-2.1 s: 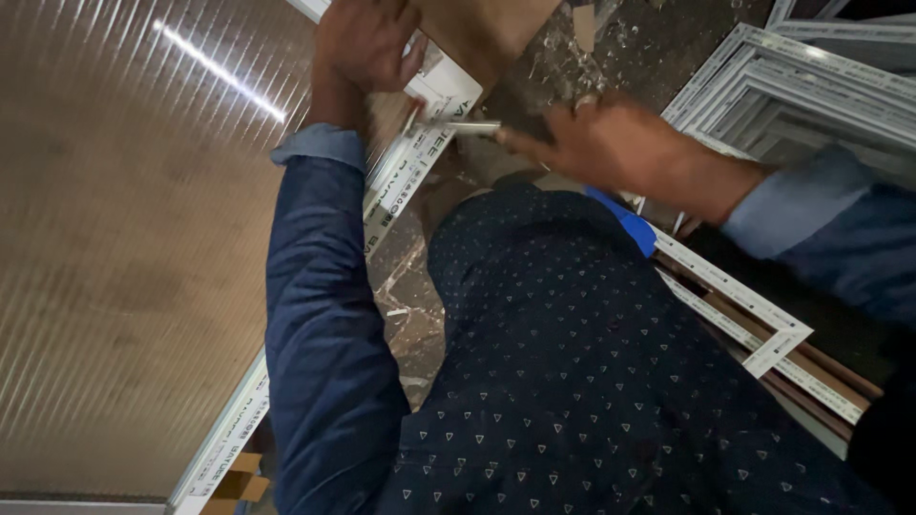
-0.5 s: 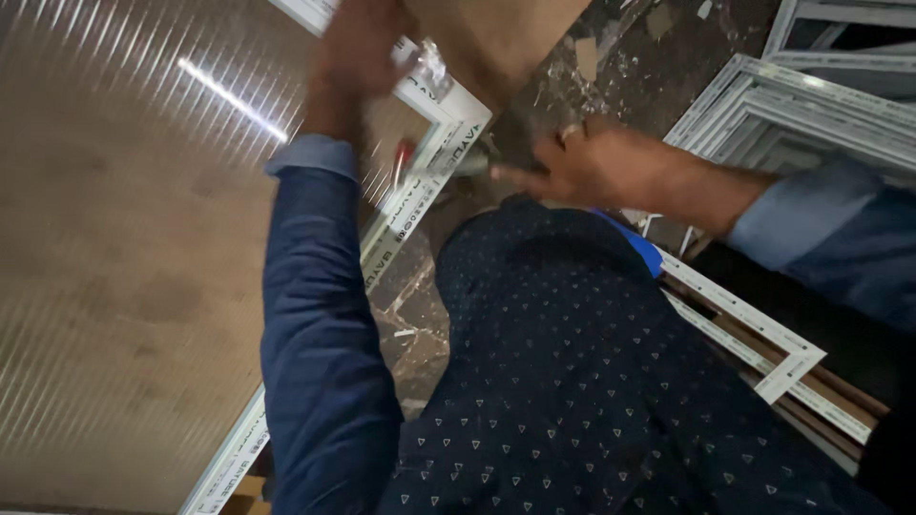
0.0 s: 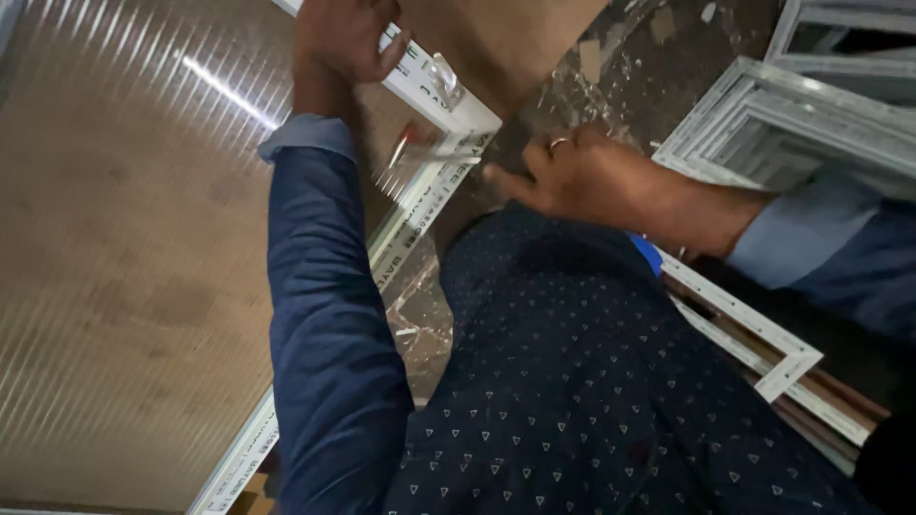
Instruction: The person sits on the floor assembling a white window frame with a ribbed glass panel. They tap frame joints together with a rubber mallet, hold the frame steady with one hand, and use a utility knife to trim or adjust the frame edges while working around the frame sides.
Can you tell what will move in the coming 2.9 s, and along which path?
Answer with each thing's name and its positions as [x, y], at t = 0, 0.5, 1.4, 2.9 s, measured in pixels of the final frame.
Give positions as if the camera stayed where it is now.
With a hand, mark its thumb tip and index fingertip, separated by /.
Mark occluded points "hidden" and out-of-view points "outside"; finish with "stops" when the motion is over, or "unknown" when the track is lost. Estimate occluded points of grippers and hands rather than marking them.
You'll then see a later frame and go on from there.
small mallet with red tip and black grip: [475, 160] [531, 84] outside outside
right hand: [559, 159]/[494, 169] [624, 94]/[565, 67] outside outside

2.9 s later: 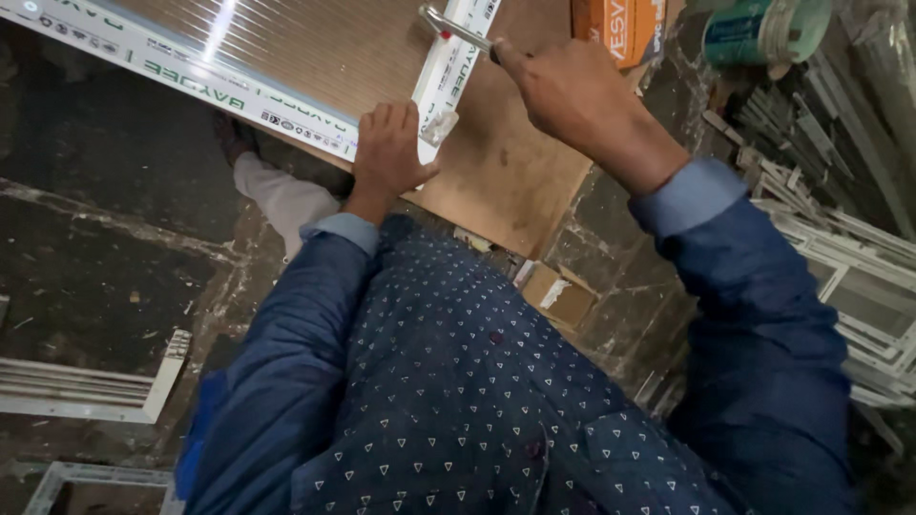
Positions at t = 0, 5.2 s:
left hand: [435, 163]/[415, 108] [407, 169]/[384, 96]
right hand: [536, 80]/[501, 36] outside

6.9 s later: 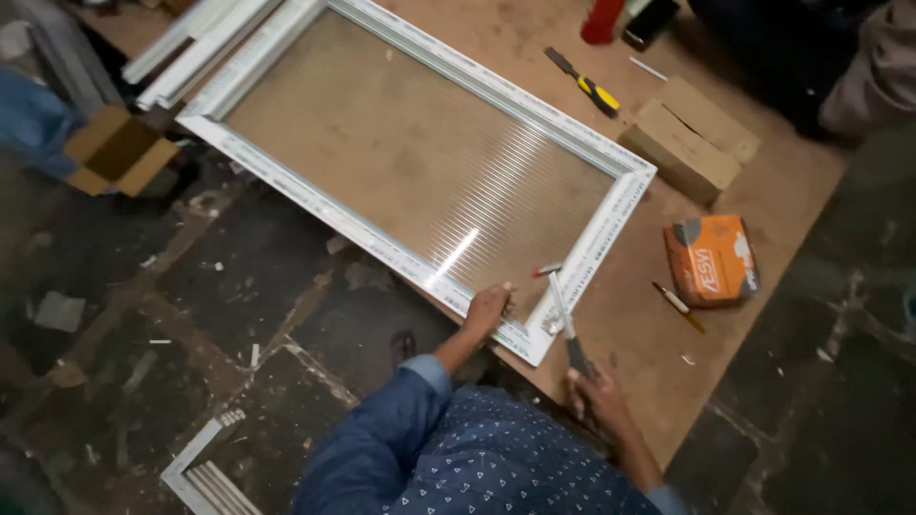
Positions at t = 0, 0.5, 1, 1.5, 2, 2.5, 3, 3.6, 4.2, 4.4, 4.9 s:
small mallet with red tip and black grip: [570, 332] [372, 331] [261, 265] [347, 98] [351, 89] [373, 109] [345, 90] stops
long white glazing bead strip: hidden hidden hidden hidden [274, 58] [311, 49] [279, 2] [303, 78] [343, 202] [364, 224] [456, 269]
left hand: [512, 282]/[518, 293] [350, 315]/[363, 317] [285, 295]/[292, 285] [253, 245]/[258, 240] [231, 127]/[222, 104] [252, 134]/[242, 134] [220, 97]/[213, 106] [396, 210]/[394, 212] [314, 193]/[319, 163] [304, 171]/[309, 142] [354, 212]/[346, 192]
right hand: [570, 371]/[573, 373] [440, 358]/[447, 339] [374, 325]/[387, 308] [424, 184]/[442, 176] [436, 203]/[455, 198] [445, 208]/[464, 200] [410, 204]/[425, 193] [368, 260]/[389, 229] [464, 375]/[479, 374] [503, 385]/[515, 373] [547, 346]/[573, 337]

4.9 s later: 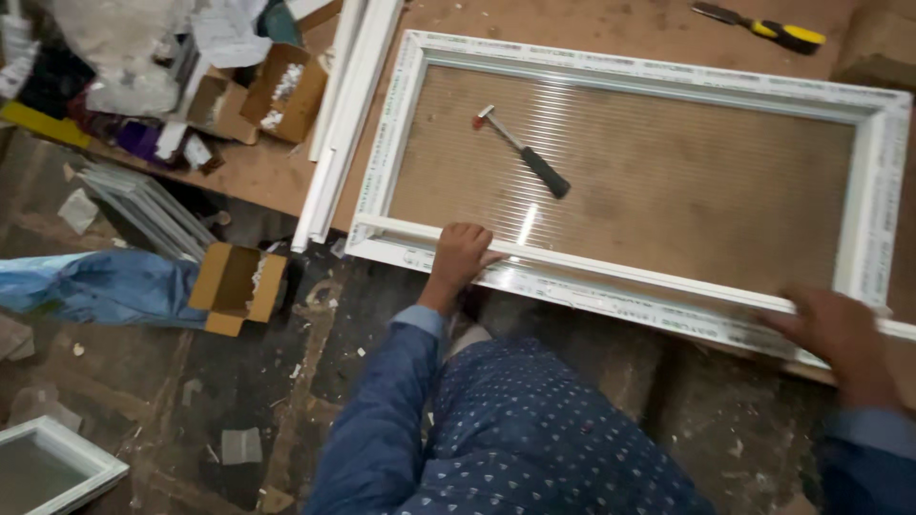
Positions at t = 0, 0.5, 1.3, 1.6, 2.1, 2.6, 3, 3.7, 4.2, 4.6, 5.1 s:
long white glazing bead strip: [630, 275] [634, 299] [626, 278] [615, 285] [602, 293] [546, 298] [551, 292] [546, 277] [553, 286] [567, 288] [592, 269]
left hand: [504, 257]/[487, 240] [507, 277]/[492, 260] [538, 280]/[523, 261] [511, 284]/[490, 263] [483, 293]/[454, 273] [403, 304]/[386, 278] [390, 290]/[376, 272] [387, 276]/[368, 268] [396, 289]/[379, 270] [457, 330]/[441, 269] [481, 300]/[476, 246]
right hand: [759, 317]/[781, 297] [719, 326]/[732, 317] [781, 312]/[808, 301] [752, 318]/[754, 296] [740, 334]/[757, 311] [663, 344]/[694, 322] [647, 345]/[687, 330] [641, 331]/[678, 321] [643, 340]/[685, 327] [635, 372]/[673, 321] [648, 343]/[685, 293]

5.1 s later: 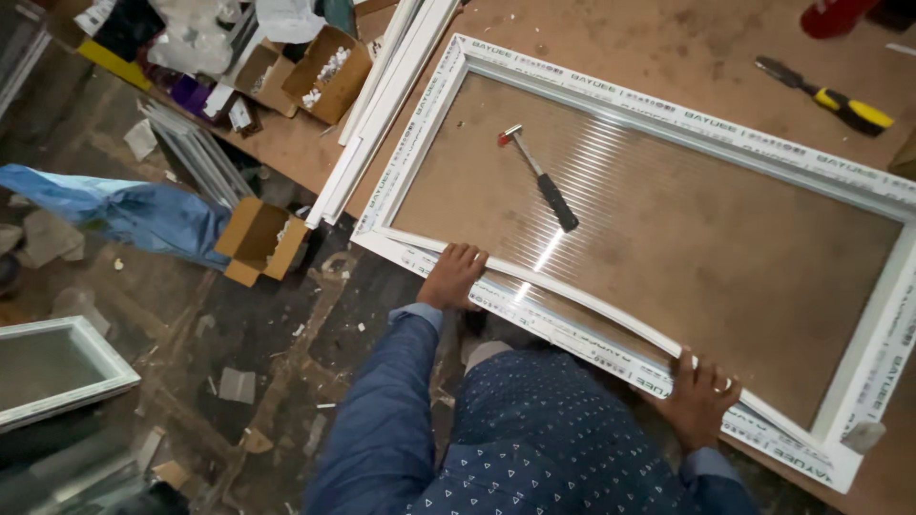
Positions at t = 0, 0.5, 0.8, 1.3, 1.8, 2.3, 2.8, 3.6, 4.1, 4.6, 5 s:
small mallet with red tip and black grip: [540, 175] [540, 175] [540, 175] [529, 181] [504, 263] [570, 335] [803, 503] outside outside outside [915, 507]
long white glazing bead strip: [594, 303] [602, 303] [603, 305] [607, 325] [596, 321] [596, 321] [547, 287] [562, 295] [552, 304] stops
left hand: [480, 307]/[486, 254] [498, 305]/[499, 255] [512, 304]/[514, 259] [497, 332]/[505, 289] [498, 211]/[502, 232] [556, 280]/[556, 299] [644, 418]/[664, 354] [668, 410]/[669, 356] [669, 419]/[667, 374] [664, 419]/[671, 381] [668, 419]/[673, 382]
right hand: [638, 389]/[687, 349] [659, 366]/[693, 344] [595, 276]/[610, 253] [571, 245]/[588, 228] [529, 336]/[548, 329] [576, 400]/[576, 398] outside outside outside outside outside

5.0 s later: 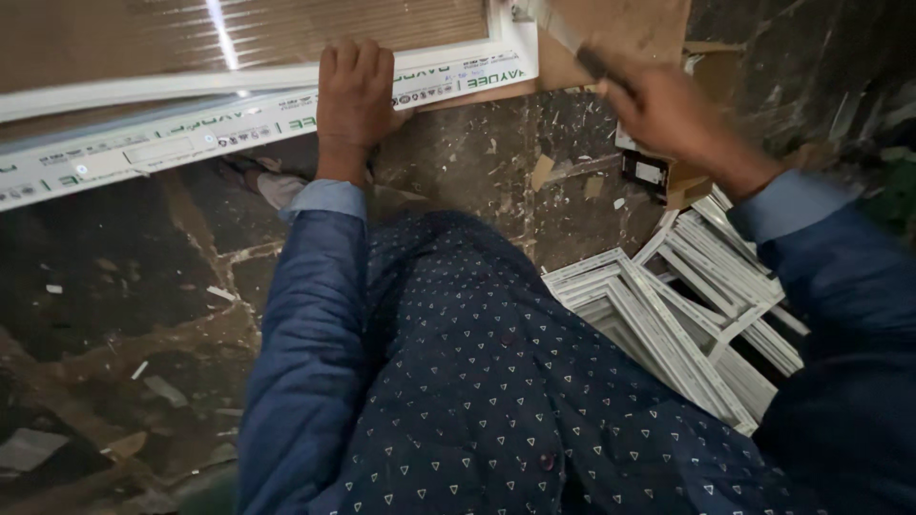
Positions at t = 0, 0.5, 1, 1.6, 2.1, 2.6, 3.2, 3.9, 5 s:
small mallet with red tip and black grip: [575, 46] [578, 35] [579, 58] [549, 46] [512, 56] [500, 8] [452, 20] [508, 58] [409, 57]
long white glazing bead strip: [186, 84] [191, 86] [191, 89] [195, 90] [193, 93] [175, 93] [143, 102] [148, 107] [153, 107]
left hand: [407, 100]/[383, 59] [405, 104]/[385, 64] [406, 104]/[387, 66] [411, 100]/[390, 67] [416, 97]/[391, 65] [407, 85]/[398, 59] [330, 114]/[265, 84] [336, 110]/[274, 92] [343, 103]/[281, 86]
right hand: [599, 90]/[590, 41] [610, 84]/[605, 37] [613, 100]/[602, 54] [582, 93]/[574, 44] [549, 99]/[535, 47] [479, 56]/[491, 29] [451, 72]/[463, 51] [542, 92]/[529, 42] [451, 92]/[427, 42]

